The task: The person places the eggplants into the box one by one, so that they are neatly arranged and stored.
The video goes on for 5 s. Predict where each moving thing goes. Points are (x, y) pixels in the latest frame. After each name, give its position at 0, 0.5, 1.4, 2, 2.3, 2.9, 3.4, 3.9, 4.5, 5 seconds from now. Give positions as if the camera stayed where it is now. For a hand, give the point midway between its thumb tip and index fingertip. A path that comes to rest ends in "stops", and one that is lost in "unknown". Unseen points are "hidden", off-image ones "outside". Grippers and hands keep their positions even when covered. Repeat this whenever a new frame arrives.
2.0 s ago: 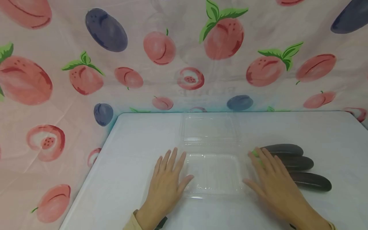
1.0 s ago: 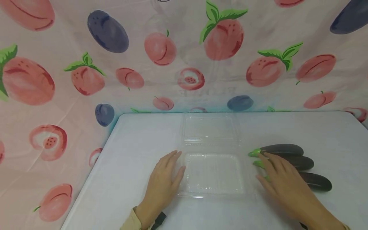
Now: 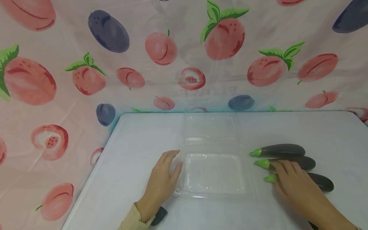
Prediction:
dark purple eggplant with green stem: (302, 180) (302, 180) (302, 180) (302, 180) (300, 179) (297, 170) (291, 164) (285, 158) (275, 156) (267, 155)
right hand: (274, 172) (278, 179) (278, 178) (278, 177) (278, 175) (278, 169) (275, 161) (268, 159) (257, 156) (249, 155)

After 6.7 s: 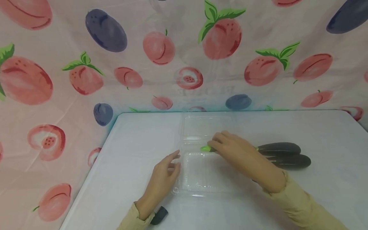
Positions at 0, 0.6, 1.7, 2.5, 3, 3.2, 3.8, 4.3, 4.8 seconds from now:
dark purple eggplant with green stem: (232, 150) (225, 149) (217, 153) (216, 155) stops
right hand: (215, 150) (208, 151) (202, 154) (202, 154) (201, 155) (201, 156) (200, 156) (201, 156) (205, 152)

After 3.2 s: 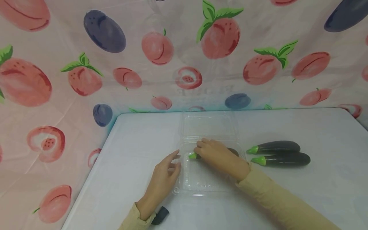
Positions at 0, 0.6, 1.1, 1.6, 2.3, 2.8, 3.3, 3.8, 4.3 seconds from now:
right hand: (201, 155) (200, 156) (201, 156) (205, 152) (213, 149) (221, 149) (229, 149) (237, 149) (244, 149)

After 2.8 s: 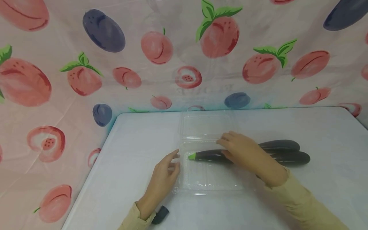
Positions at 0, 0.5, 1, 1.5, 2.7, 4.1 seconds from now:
right hand: (221, 149) (228, 148) (237, 148) (244, 148) (258, 154) (261, 159)

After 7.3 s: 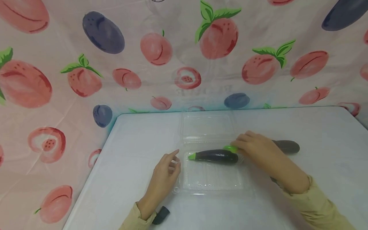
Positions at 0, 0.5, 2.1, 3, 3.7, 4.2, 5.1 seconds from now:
dark purple eggplant with green stem: (256, 149) (247, 149) (226, 152) (219, 158) (217, 163) (217, 164) (217, 166)
right hand: (235, 150) (228, 151) (209, 159) (202, 164) stops

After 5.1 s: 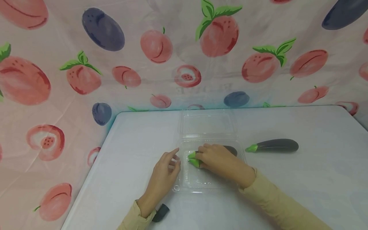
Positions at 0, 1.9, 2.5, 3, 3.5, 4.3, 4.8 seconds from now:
right hand: (200, 164) (216, 153) (227, 151) (233, 150) (239, 149) (247, 146) (252, 147)

